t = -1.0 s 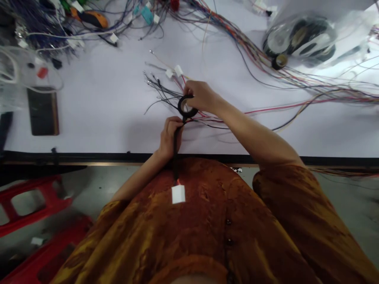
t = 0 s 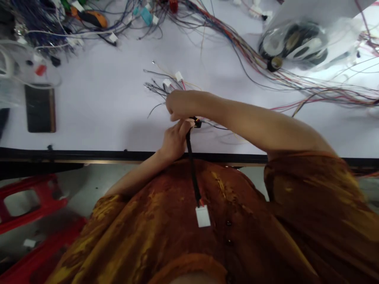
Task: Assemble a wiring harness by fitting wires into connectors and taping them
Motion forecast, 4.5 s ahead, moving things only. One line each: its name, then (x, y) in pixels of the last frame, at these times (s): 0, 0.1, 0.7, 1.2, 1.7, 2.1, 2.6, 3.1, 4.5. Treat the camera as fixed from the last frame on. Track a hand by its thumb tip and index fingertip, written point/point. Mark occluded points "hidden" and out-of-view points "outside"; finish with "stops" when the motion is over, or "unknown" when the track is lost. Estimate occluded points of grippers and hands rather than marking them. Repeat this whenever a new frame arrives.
black-taped wiring harness with white connectors: (191, 126) (191, 128) (188, 117) (188, 118) (188, 116) (185, 119) (190, 121) (189, 122) (190, 118)
black tape roll with yellowish core: (195, 122) (197, 124) (205, 111) (220, 100) (233, 91) (239, 97) stops
left hand: (190, 129)/(194, 126) (191, 130)/(195, 127) (186, 116)/(183, 118) (192, 120)/(186, 120) (185, 117)/(180, 115) (162, 121)/(168, 132) (158, 127)/(166, 125) (172, 125)/(179, 123) (160, 110)/(155, 108)
right hand: (168, 114)/(171, 116) (171, 118)/(172, 120) (206, 108)/(197, 96) (195, 118)/(195, 115) (219, 92)/(227, 86) (185, 120)/(185, 122) (207, 122)/(205, 124) (199, 116)/(198, 121) (214, 103)/(214, 114)

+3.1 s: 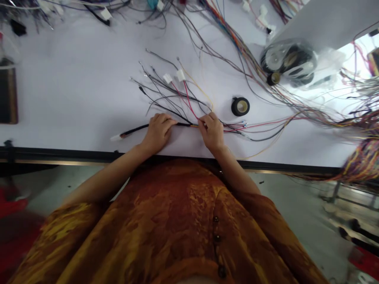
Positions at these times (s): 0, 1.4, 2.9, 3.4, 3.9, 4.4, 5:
black-taped wiring harness with white connectors: (189, 125) (192, 122) (185, 122) (186, 120) (189, 120) (186, 120) (175, 117)
left hand: (171, 127)/(178, 124) (160, 110)/(154, 107) (174, 114)/(177, 105) (182, 112)/(180, 117) (182, 116)/(179, 118) (158, 104)/(157, 108) (143, 98)/(149, 104)
right hand: (200, 120)/(199, 124) (218, 110)/(216, 120) (188, 114)/(191, 117) (189, 117)/(187, 111) (211, 98)/(205, 112) (204, 103)/(205, 98) (163, 104)/(165, 107)

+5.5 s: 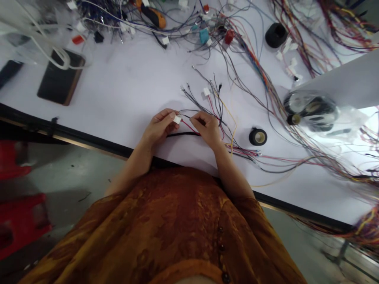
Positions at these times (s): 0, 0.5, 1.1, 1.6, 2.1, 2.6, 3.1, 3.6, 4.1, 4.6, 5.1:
black-taped wiring harness with white connectors: (199, 134) (201, 133) (202, 133) (202, 135) (203, 136) (203, 136) (205, 140) (212, 146) stops
left hand: (178, 112)/(178, 115) (179, 120)/(177, 117) (179, 118)/(176, 116) (180, 117)/(175, 116) (180, 115)/(177, 113) (185, 124)/(183, 120) (189, 118)/(184, 124) stops
right hand: (191, 119)/(194, 125) (193, 116)/(193, 122) (192, 115)/(195, 121) (190, 116)/(192, 122) (192, 118)/(191, 125) (188, 124)/(188, 131) (187, 126)/(185, 131) (237, 96)/(232, 98) (251, 72)/(245, 72) (271, 111)/(266, 112) (262, 101)/(261, 96)

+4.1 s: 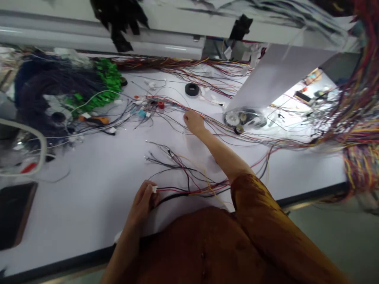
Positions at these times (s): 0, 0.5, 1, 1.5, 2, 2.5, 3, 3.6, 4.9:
long wire bundle with red and blue connectors: (210, 120) (210, 120) (210, 120) (206, 119) (206, 127) (202, 129) stops
single thin gray wire: hidden hidden hidden hidden hidden hidden (241, 117) (155, 121) (171, 164)
left hand: (152, 183)/(155, 187) (154, 182)/(155, 186) (154, 182)/(157, 187) (154, 183)/(158, 188) (153, 183)/(157, 188) (156, 181)/(155, 186) (155, 181)/(157, 186) (150, 185)/(156, 184) (153, 192)/(154, 198)
right hand: (188, 118)/(185, 119) (219, 134)/(218, 135) (208, 131)/(206, 127) (155, 120)/(152, 120) (152, 142)/(147, 138) unknown

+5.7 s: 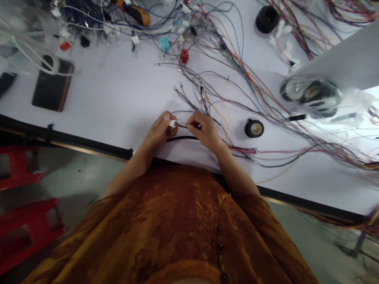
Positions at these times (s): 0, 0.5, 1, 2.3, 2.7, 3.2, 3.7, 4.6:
black-taped wiring harness with white connectors: (198, 138) (198, 139) (198, 142) (201, 149) stops
single thin gray wire: (198, 120) (195, 127) (193, 126) (193, 129) stops
left hand: (171, 113)/(174, 122) (173, 115)/(173, 124) (173, 118)/(175, 126) (180, 124)/(180, 130) (180, 124)/(180, 129) (179, 122)/(179, 128) (182, 124)/(180, 130) (182, 124)/(180, 130)
right hand: (188, 124)/(191, 129) (189, 127)/(190, 134) (185, 126)/(188, 132) (184, 132)/(186, 136) stops

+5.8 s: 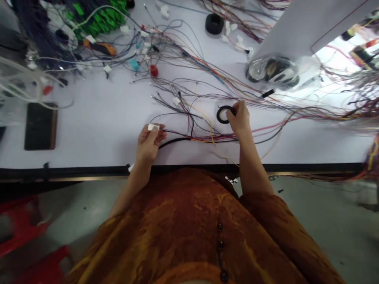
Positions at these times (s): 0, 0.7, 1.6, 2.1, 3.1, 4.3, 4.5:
black tape roll with yellowish core: (226, 114) (174, 139) (174, 142) (188, 121) (191, 125) (200, 131) (205, 132)
left hand: (158, 125)/(158, 127) (163, 120)/(160, 121) (165, 123)/(163, 119) (161, 128)/(161, 123) (183, 143)/(183, 143) (176, 129)/(178, 132) (188, 137)/(190, 135)
right hand: (227, 111)/(230, 106) (169, 137)/(171, 132) (179, 136)/(177, 132) (186, 116)/(183, 111) (188, 122)/(189, 117) (202, 130)/(200, 121) (206, 133)/(206, 124)

